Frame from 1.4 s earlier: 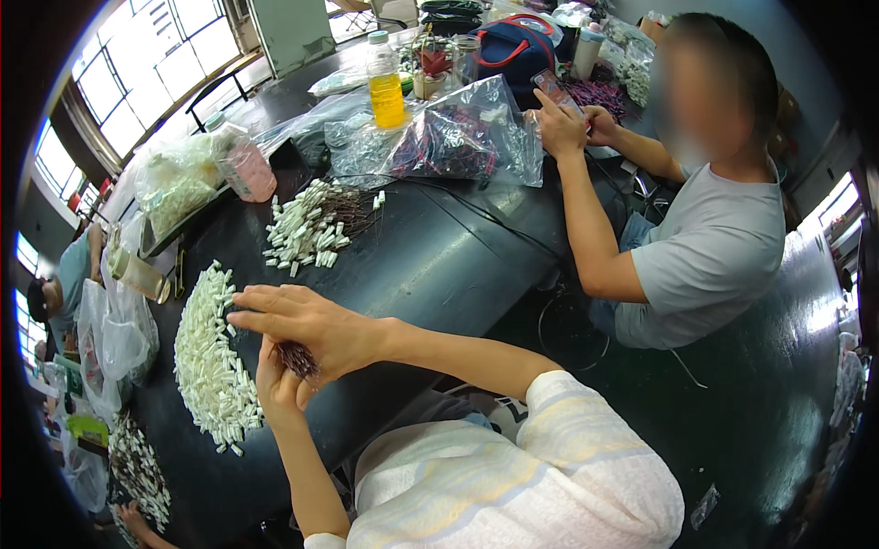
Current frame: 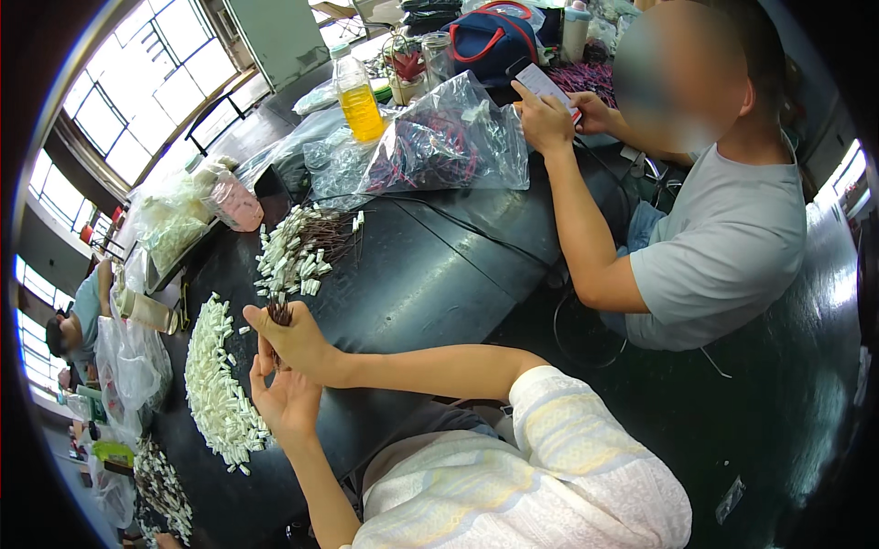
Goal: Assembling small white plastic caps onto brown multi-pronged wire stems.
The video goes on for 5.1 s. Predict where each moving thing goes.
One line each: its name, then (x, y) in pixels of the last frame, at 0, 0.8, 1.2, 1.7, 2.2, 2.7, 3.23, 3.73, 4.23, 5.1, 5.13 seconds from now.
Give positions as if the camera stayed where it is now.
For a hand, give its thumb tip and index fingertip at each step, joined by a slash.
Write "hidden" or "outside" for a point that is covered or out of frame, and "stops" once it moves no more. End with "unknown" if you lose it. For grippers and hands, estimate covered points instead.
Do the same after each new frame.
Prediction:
bundle of brown wire stems: (280, 316) (282, 330) (306, 325) (302, 330) (302, 334) (301, 340) (298, 340) (297, 341) (297, 349) (301, 333) (301, 333)
left hand: (255, 357)/(262, 334) (273, 357)/(289, 332) (271, 369)/(280, 347) (270, 370)/(277, 352) (270, 372)/(275, 355) (268, 377)/(272, 358) (268, 375)/(272, 358) (268, 375)/(272, 358) (270, 374)/(271, 357) (297, 372)/(291, 341) (299, 372)/(292, 340)
right hand: (245, 311)/(264, 351) (256, 333)/(286, 353) (288, 332)/(308, 345) (288, 335)/(305, 341) (291, 342)/(306, 346) (294, 346)/(308, 344) (293, 350)/(309, 348) (287, 348)/(298, 347) (296, 354)/(309, 352) (274, 349)/(272, 355) (274, 350)/(270, 354)

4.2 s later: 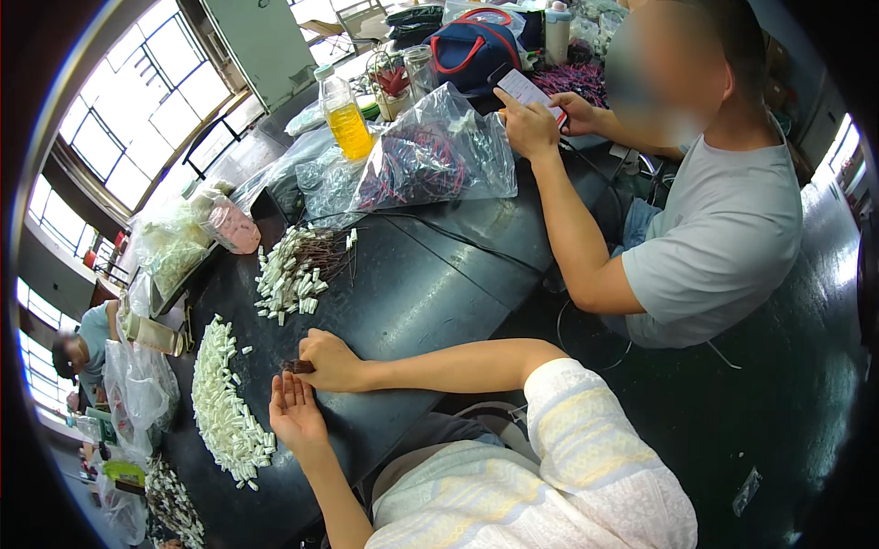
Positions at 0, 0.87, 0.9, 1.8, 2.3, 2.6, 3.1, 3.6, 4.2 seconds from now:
bundle of brown wire stems: (298, 366) (300, 351) (300, 351) (291, 362) (297, 354) (300, 348) (307, 340) (310, 321) (308, 329)
left hand: (273, 392)/(274, 376) (298, 389)/(292, 359) (300, 389)/(292, 358) (315, 378)/(321, 385) (312, 408)/(315, 409) (358, 438)/(354, 446) (290, 406)/(282, 390) (254, 353)/(253, 347) (285, 372)/(292, 370)
right hand: (297, 371)/(310, 370) (274, 367)/(274, 373) (275, 369)/(271, 373) (276, 384)/(281, 391) (301, 427)/(261, 429) (341, 447)/(295, 442) (292, 357)/(289, 353) (297, 335)/(296, 336) (298, 347)/(304, 352)

